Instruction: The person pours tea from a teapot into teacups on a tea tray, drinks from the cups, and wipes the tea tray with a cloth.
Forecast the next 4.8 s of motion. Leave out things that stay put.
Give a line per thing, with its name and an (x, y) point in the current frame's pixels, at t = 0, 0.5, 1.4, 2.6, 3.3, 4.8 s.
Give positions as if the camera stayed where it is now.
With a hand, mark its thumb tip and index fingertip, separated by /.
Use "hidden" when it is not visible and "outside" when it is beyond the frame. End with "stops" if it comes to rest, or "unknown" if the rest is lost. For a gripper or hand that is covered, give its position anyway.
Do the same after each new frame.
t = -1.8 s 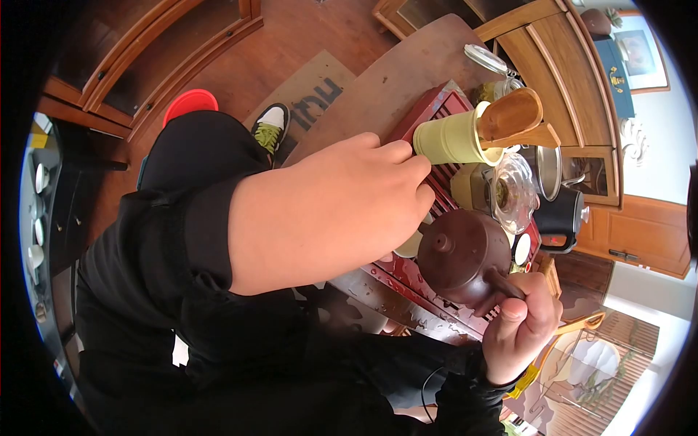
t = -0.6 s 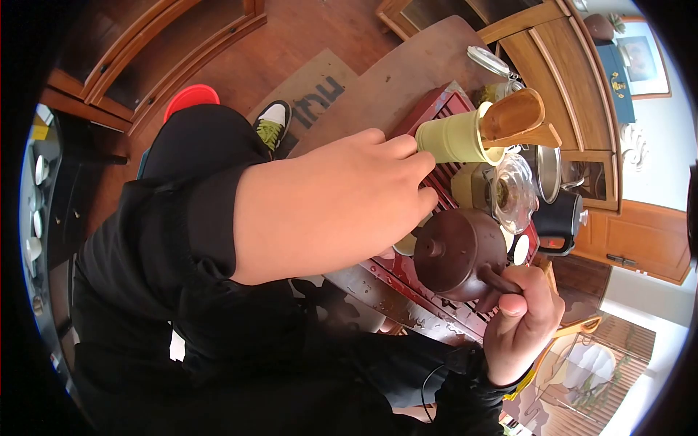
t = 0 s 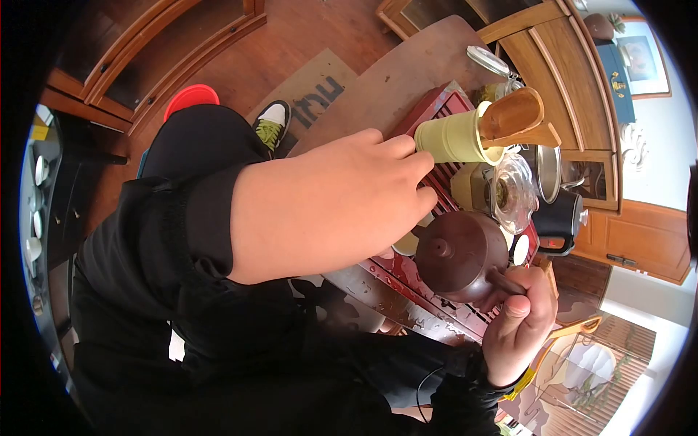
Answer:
brown clay teapot: (462, 256) (466, 275) (521, 315) (527, 314) (528, 305) (531, 304)
left hand: (373, 235)/(396, 202) (362, 236)/(407, 199) (347, 168)/(384, 123) (361, 168)/(396, 131) (359, 168)/(390, 138) (354, 165)/(390, 136)
right hand: (519, 298)/(500, 281) (521, 314)/(494, 289) (555, 344)/(528, 336) (535, 350)/(536, 339) (538, 338)/(545, 323) (545, 335)/(547, 326)

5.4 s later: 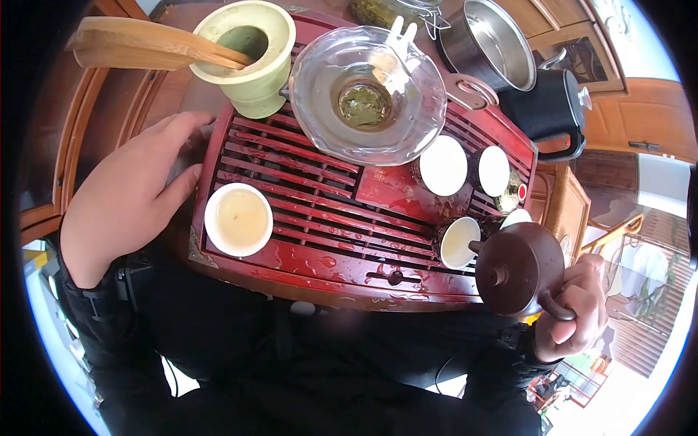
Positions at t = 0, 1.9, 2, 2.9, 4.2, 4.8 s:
brown clay teapot: (519, 269) (517, 268) (517, 268) (520, 268) (559, 270) (572, 265)
right hand: (541, 339)/(559, 295) (536, 343)/(554, 299) (536, 342)/(554, 298) (553, 330)/(560, 294) (610, 275)/(580, 264) (592, 319)/(579, 286)

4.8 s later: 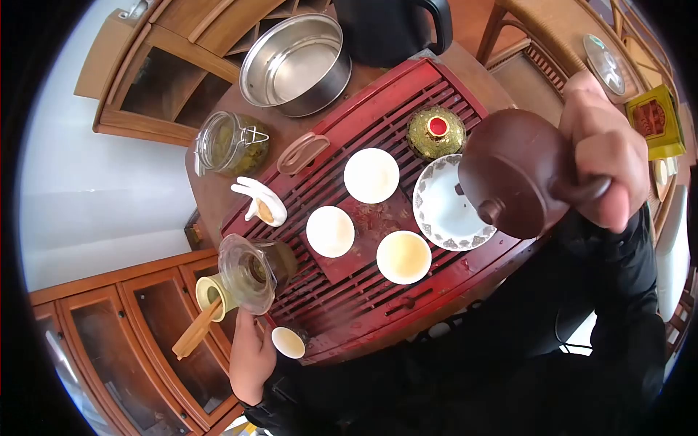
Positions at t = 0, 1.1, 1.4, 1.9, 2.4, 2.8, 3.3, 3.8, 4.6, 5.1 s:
brown clay teapot: (517, 174) (505, 184) (506, 185) (506, 184) (507, 184) (506, 184) (502, 187) (505, 197) (506, 196) (500, 194)
right hand: (615, 237)/(584, 164) (570, 283)/(567, 181) (569, 283)/(568, 181) (571, 283)/(571, 180) (568, 284)/(570, 179) (567, 284)/(567, 180) (556, 279)/(566, 172) (588, 244)/(580, 167) (610, 189)/(589, 184) (608, 160)/(581, 185)

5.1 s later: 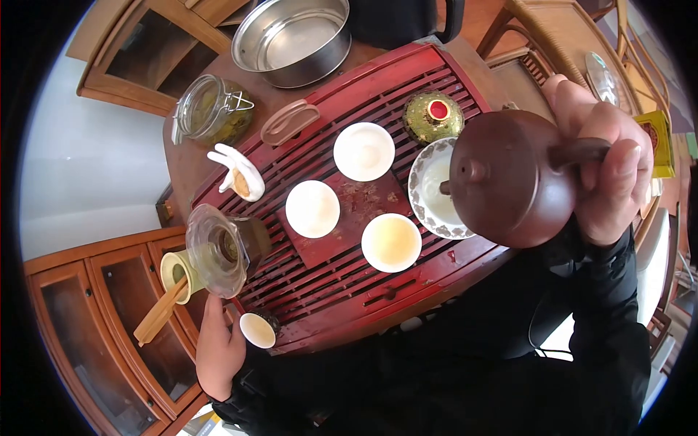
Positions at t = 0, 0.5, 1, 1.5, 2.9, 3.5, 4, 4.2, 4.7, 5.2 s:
brown clay teapot: (514, 179) (515, 180) (514, 182) (512, 183) (504, 180) (499, 184) (497, 189) (500, 189) (500, 186) (502, 182)
right hand: (631, 153)/(589, 182) (635, 153)/(587, 181) (627, 148)/(584, 180) (625, 149)/(578, 175) (594, 252)/(577, 179) (568, 265)/(566, 186) (585, 247)/(570, 182) (596, 229)/(569, 179) (606, 201)/(568, 174) (620, 181)/(574, 170)

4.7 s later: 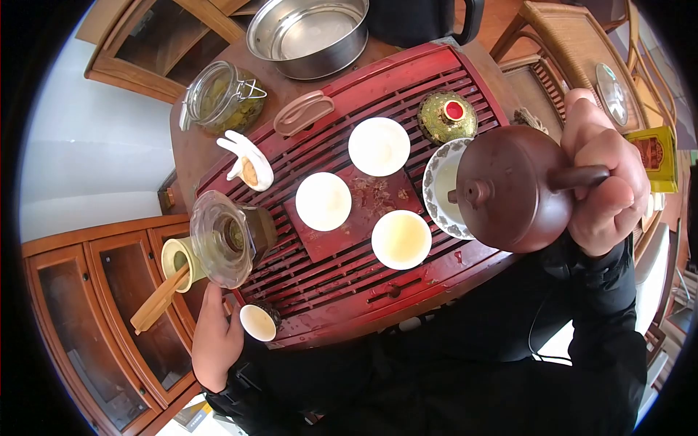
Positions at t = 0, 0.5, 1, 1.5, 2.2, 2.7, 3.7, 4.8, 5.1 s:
brown clay teapot: (516, 189) (518, 185) (507, 152) (473, 139) (449, 119) (394, 151) (397, 153) (480, 97) (500, 81)
right hand: (617, 208)/(580, 181) (631, 190)/(585, 178) (622, 134)/(581, 148) (587, 143)/(549, 144) (553, 124)/(518, 95) (458, 166)/(474, 127) (458, 173)/(480, 138) (586, 82)/(546, 71) (624, 108)/(566, 80)

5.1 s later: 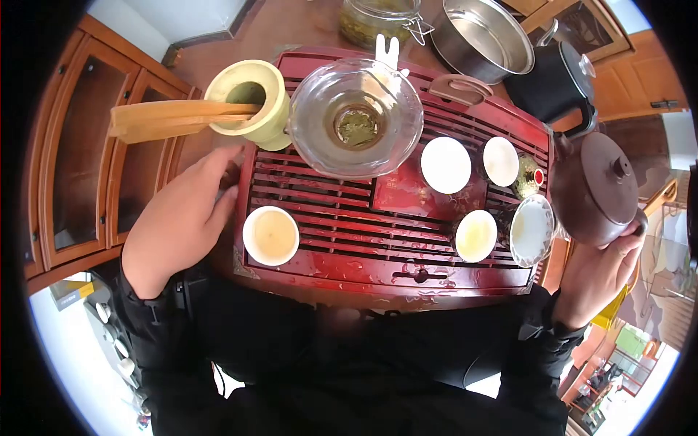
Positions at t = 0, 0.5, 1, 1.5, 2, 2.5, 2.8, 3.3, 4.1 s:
brown clay teapot: (593, 189) (546, 229) (393, 284) (390, 254) (386, 249) (386, 245) stops
left hand: (229, 194)/(240, 152) (257, 198)/(243, 146) (249, 198)/(241, 147) (247, 203)/(241, 147) stops
right hand: (638, 243)/(620, 213) (575, 327)/(552, 304) (428, 334)/(427, 343) (418, 312)/(413, 316) (405, 316)/(396, 304) (408, 309)/(388, 296) (411, 307)/(403, 295) (406, 319)/(429, 300) (404, 322)/(421, 316)

